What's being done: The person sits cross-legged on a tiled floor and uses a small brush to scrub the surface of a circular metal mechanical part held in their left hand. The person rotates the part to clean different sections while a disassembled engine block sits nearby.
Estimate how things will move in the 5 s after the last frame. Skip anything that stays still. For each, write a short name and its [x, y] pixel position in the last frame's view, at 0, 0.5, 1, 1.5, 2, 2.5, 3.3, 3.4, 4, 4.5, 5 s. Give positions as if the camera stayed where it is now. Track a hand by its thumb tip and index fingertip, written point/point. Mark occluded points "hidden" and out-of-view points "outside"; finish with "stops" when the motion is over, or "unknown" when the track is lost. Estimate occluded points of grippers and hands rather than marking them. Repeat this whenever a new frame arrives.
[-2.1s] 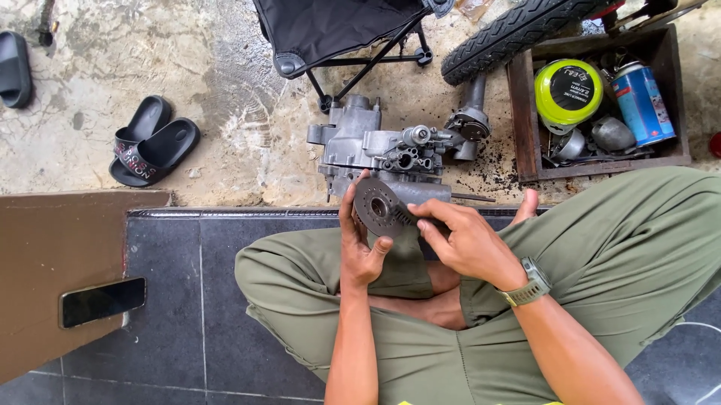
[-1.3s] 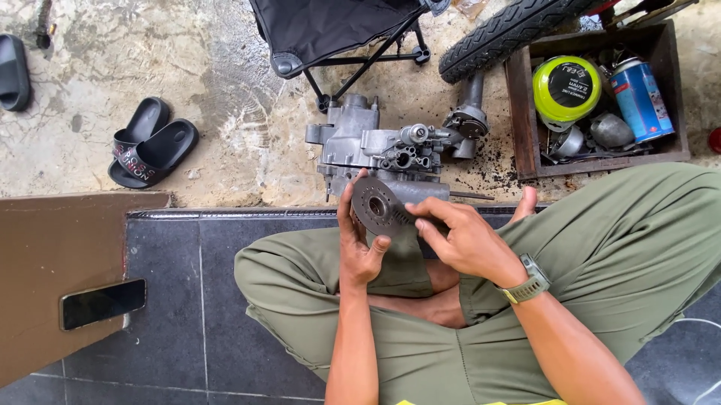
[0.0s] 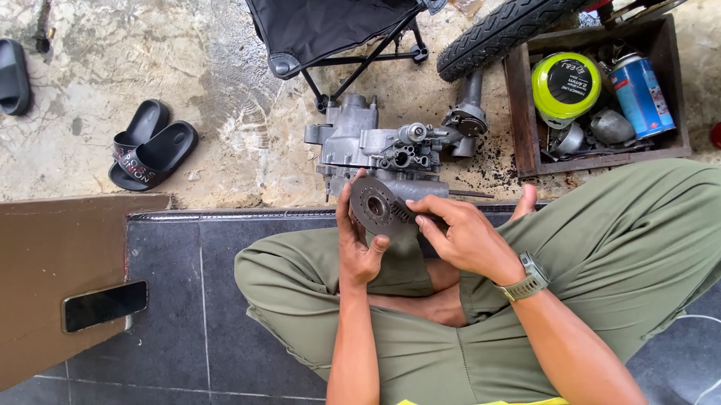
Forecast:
small black brush: [417, 216] [416, 217] [414, 222] [411, 228] [411, 230] [412, 227] [411, 229] [416, 217] stops
right hand: [419, 217]/[408, 212] [416, 221]/[407, 212] [416, 224]/[404, 219] [416, 229]/[401, 225] [416, 229]/[404, 227] [419, 229]/[407, 225] [415, 230]/[407, 227] [418, 218]/[410, 211] [418, 224]/[406, 218] [417, 222]/[406, 214] [420, 219]/[410, 212]

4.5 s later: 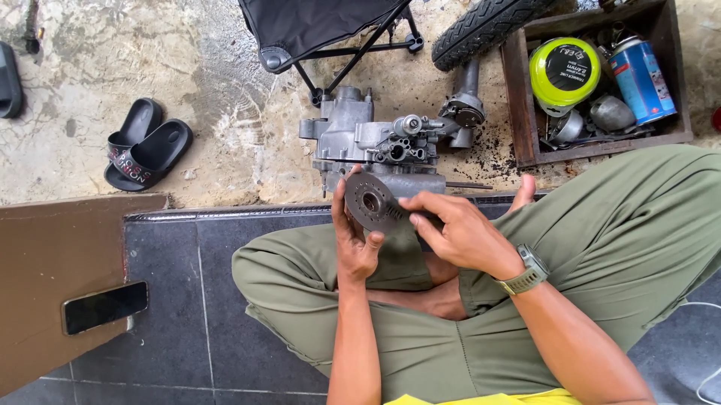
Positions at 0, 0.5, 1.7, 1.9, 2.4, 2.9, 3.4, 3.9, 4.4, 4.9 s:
left hand: [381, 237]/[340, 179] [381, 238]/[342, 184] [357, 228]/[329, 186] [361, 226]/[329, 187] [370, 229]/[330, 188] [369, 228]/[335, 188] [368, 227]/[336, 186] [364, 229]/[334, 186] stops

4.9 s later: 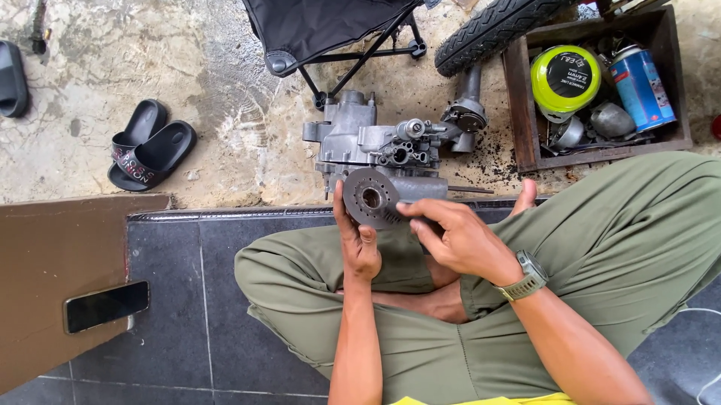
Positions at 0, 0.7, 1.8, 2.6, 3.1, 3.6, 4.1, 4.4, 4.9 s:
right hand: [413, 221]/[398, 211] [415, 217]/[402, 207] [416, 218]/[402, 207] [417, 209]/[402, 197] [415, 212]/[402, 201] [412, 218]/[397, 208] stops

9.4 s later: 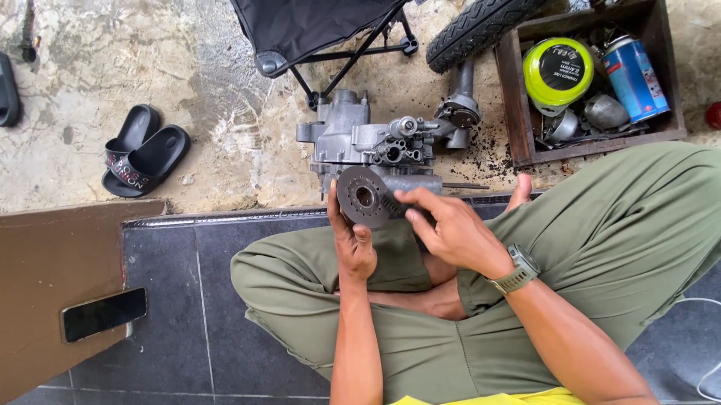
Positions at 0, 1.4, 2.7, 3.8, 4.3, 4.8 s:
right hand: [406, 214]/[395, 198] [410, 220]/[401, 204] [401, 221]/[395, 208] [404, 229]/[396, 216] [403, 225]/[394, 211] [410, 218]/[402, 202]

